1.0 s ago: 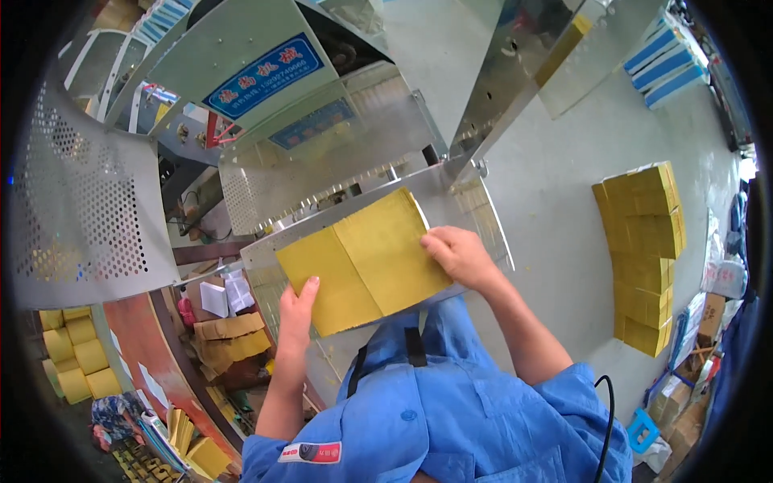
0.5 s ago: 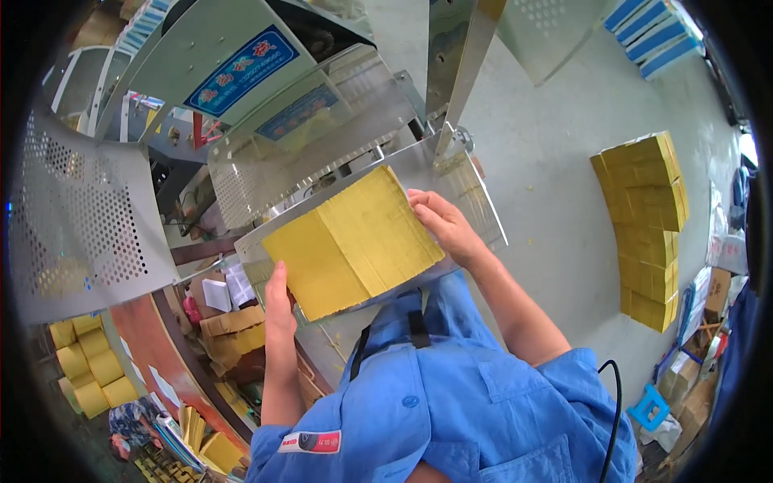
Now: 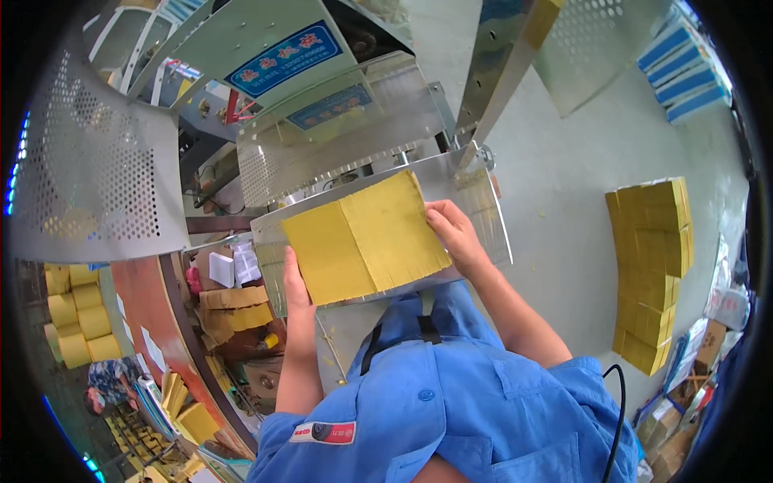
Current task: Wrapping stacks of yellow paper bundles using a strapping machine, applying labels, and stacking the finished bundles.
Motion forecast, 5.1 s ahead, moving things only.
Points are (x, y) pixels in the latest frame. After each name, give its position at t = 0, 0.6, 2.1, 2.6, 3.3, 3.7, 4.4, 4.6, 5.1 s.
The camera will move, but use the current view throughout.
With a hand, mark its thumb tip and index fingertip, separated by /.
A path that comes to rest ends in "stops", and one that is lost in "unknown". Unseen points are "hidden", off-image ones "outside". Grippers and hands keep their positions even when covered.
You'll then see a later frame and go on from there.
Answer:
yellow paper bundle: (365, 238) (380, 225) (380, 161) (377, 162) (379, 222) (381, 223) (385, 240) (412, 282) (580, 375)
left hand: (287, 249)/(311, 237) (316, 240)/(330, 221) (326, 170)/(338, 162) (325, 169)/(344, 160) (324, 238)/(324, 236) (327, 238)/(324, 238) (316, 232)/(346, 221) (344, 261)/(376, 253) (583, 339)/(582, 342)
right hand: (428, 214)/(422, 215) (445, 194)/(431, 179) (443, 143)/(434, 136) (441, 143)/(433, 135) (442, 200)/(436, 188) (442, 196)/(437, 182) (446, 218)/(433, 200) (476, 275)/(470, 249) (597, 393)/(599, 376)

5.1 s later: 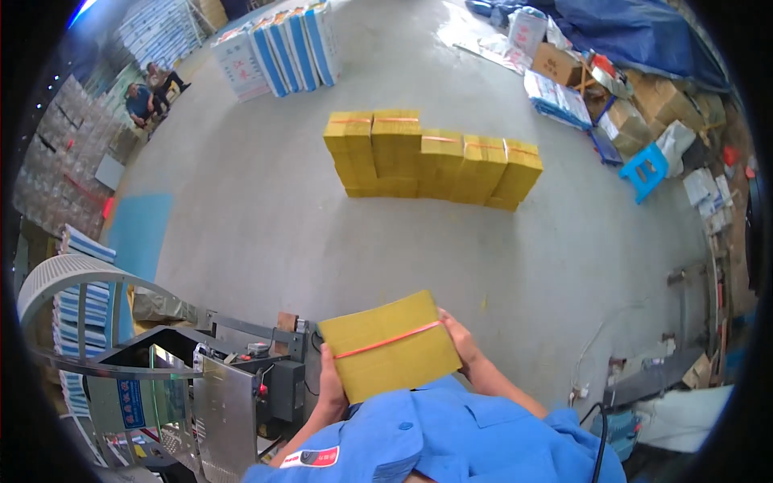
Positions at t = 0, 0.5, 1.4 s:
yellow paper bundle: (389, 345) (471, 228) (462, 138)
left hand: (319, 346)/(349, 335) (432, 212)/(420, 206) (445, 124)/(439, 130)
right hand: (444, 317)/(427, 307) (517, 220)/(499, 216) (492, 136)/(484, 138)

